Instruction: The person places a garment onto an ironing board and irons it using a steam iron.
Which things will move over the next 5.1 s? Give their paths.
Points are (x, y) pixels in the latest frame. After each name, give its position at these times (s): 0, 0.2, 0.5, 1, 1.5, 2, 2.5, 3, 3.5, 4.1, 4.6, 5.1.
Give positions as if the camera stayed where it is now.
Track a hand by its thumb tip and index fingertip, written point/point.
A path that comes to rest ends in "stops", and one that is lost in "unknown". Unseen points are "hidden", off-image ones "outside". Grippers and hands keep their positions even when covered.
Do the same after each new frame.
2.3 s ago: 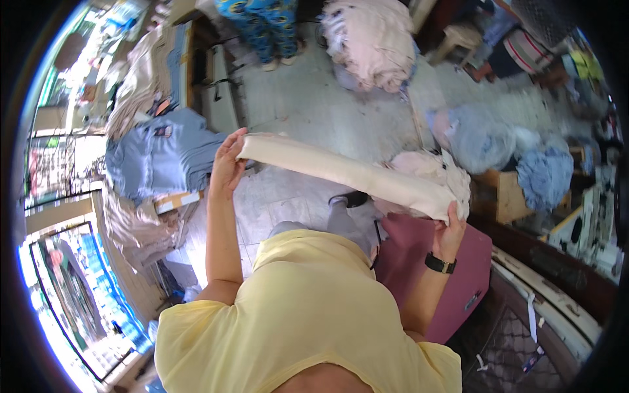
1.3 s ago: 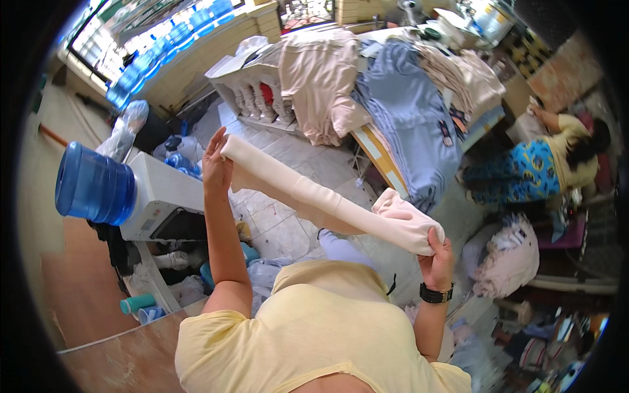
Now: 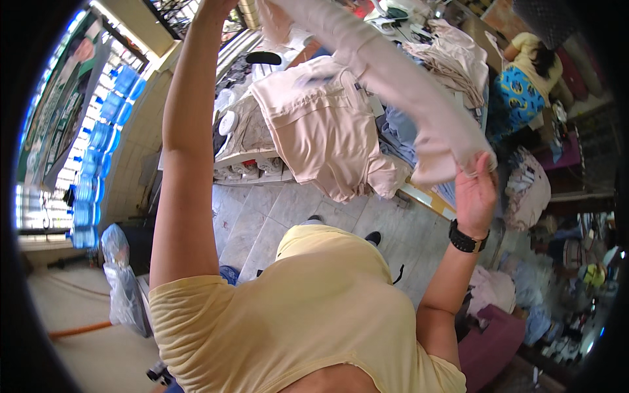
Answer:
pale pink shirt: (388, 74) (382, 75) (317, 114) (319, 126) (319, 126) (319, 126) hidden hidden hidden hidden hidden hidden
pale pink shirt: (491, 288) (491, 288) (491, 288) (491, 288) (491, 288) (491, 288) (491, 288) (491, 288) (487, 294) (517, 306) (550, 330) (526, 338)
left hand: outside outside (253, 56)/(257, 55) (265, 78)/(260, 68) (298, 117)/(289, 101) (453, 251)/(460, 243) (481, 282)/(479, 278) (469, 281)/(466, 273) (469, 281)/(466, 273) (531, 297)/(528, 300) (566, 363)/(567, 363) unknown
right hand: (487, 158)/(479, 147) (434, 158)/(425, 154) (318, 186)/(313, 187) (307, 211)/(307, 214) (382, 248)/(379, 250) (425, 321)/(424, 318) (461, 371)/(458, 375) (462, 374)/(456, 383) (461, 375)/(455, 384) (461, 371)/(455, 380) (506, 350)/(505, 363) outside/(508, 392)

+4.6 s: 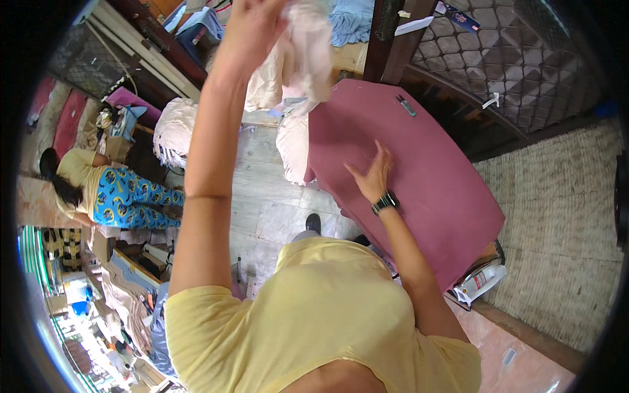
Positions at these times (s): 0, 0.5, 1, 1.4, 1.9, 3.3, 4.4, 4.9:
pale pink shirt: (293, 54) (327, 110) (384, 162) (389, 167) (385, 165) (389, 164) (350, 93) (314, 19)
right hand: (349, 166)/(381, 142) (449, 145)/(448, 131) (466, 174)/(474, 169) (431, 221)/(436, 211) (447, 207)/(446, 205) (454, 205)/(465, 199) (528, 6)/outside (520, 1)/outside

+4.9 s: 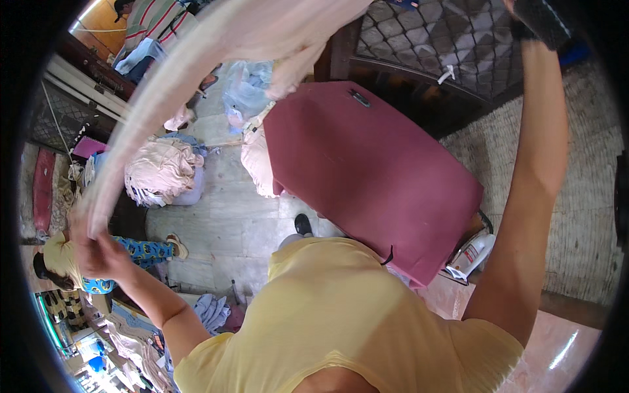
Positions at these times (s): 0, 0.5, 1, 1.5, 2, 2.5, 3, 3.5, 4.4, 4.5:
pale pink shirt: (251, 34) (374, 168) (376, 173) (380, 176) (372, 178) (376, 167) (377, 167) (378, 166) (386, 163) (386, 163)
left hand: (95, 215)/(87, 206) (387, 262)/(397, 261) (406, 270)/(418, 261) (283, 161)/(274, 156) (287, 152)/(280, 150) (326, 143)/(322, 137) (326, 141)/(322, 136) (326, 140)/(321, 137) (314, 141)/(315, 133) (306, 143)/(307, 135)
right hand: outside (484, 149)/(481, 149) (475, 173)/(479, 166) (410, 249)/(418, 253) (417, 258)/(426, 262) (336, 152)/(341, 142) (332, 146)/(341, 138) (335, 143)/(348, 137) (351, 12)/(369, 12) (338, 12)/(355, 7)

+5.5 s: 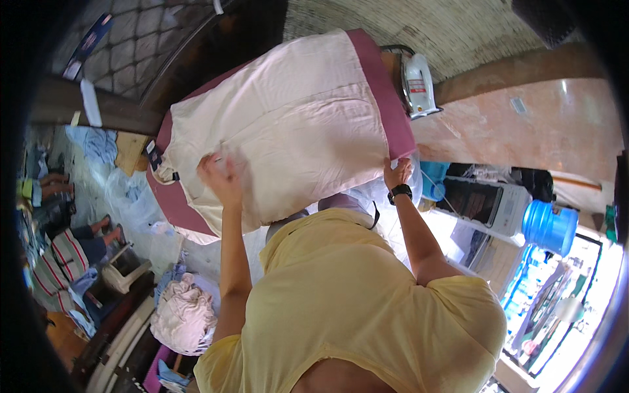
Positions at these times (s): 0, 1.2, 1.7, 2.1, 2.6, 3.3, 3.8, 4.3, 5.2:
pale pink shirt: (285, 128) (282, 141) (277, 143) stops
white steam iron: (419, 84) (419, 84) (420, 102) (402, 171) (388, 134) (392, 148) (392, 149) (393, 150) (373, 131)
left hand: (231, 160)/(220, 156) (346, 81)/(348, 67) (345, 83)/(345, 67) (353, 86)/(349, 75) (355, 81)/(354, 74) (354, 82)/(354, 74) (353, 82)/(353, 73) (354, 82)/(352, 74) (319, 119)/(319, 108)
right hand: (386, 159)/(399, 157) (411, 103)/(425, 98) (413, 81)/(414, 92) (387, 176)/(402, 177) (378, 130)/(392, 133) (385, 146)/(395, 146) (382, 145)/(393, 149) (383, 146)/(393, 152) (363, 140)/(377, 127)

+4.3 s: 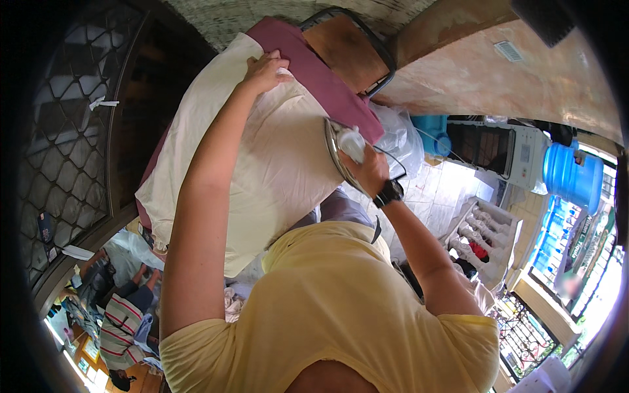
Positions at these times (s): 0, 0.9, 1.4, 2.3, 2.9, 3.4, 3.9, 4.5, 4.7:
pale pink shirt: (258, 155) (258, 155) (258, 155) (258, 155) (258, 155) (242, 139) (247, 143) (255, 152) (253, 156)
white steam iron: (352, 152) (326, 134) (315, 129) (221, 229) (304, 169) (228, 249) (227, 246) (331, 162) (287, 218)
left hand: (289, 80)/(285, 70) (256, 152)/(249, 143) (202, 249)/(200, 254) (199, 257)/(202, 259) (213, 264)/(214, 269) (217, 268)/(221, 265) (207, 266)/(210, 261) (217, 257)/(214, 263) (215, 260)/(212, 261)
right hand: (338, 152)/(356, 150) (316, 150)/(329, 127) (307, 147)/(312, 125) (211, 242)/(219, 234) (300, 186)/(303, 167) (225, 274)/(223, 253) (222, 270)/(224, 251) (324, 174)/(339, 163) (286, 251)/(278, 224)

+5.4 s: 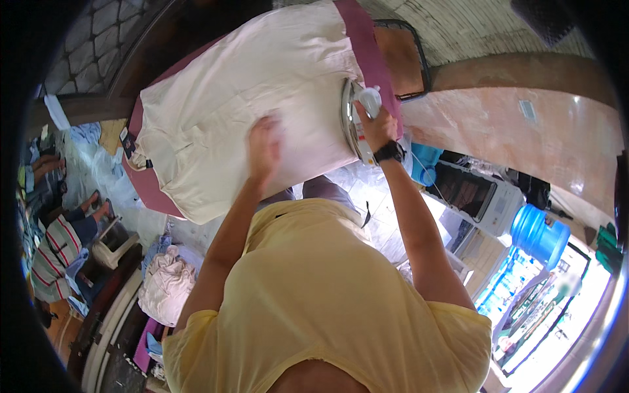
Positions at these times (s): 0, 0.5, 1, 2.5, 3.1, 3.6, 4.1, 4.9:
pale pink shirt: (251, 113) (251, 113) (251, 113) (251, 113) (257, 106) (256, 107) (261, 109) (265, 102)
white steam iron: (366, 120) (369, 125) (404, 64) (409, 69) stops
left hand: (280, 138)/(277, 121) (323, 137)/(328, 115) (333, 132)/(344, 116) (319, 95)/(335, 81) (316, 101)/(327, 88) (346, 101)/(352, 79) stops
right hand: (355, 107)/(374, 111) (362, 115)/(377, 121) (399, 40)/(411, 44) (364, 110)/(365, 101) (339, 85)/(336, 67) (347, 46)/(351, 41) (327, 13)/(338, 10) (406, 51)/(428, 49)

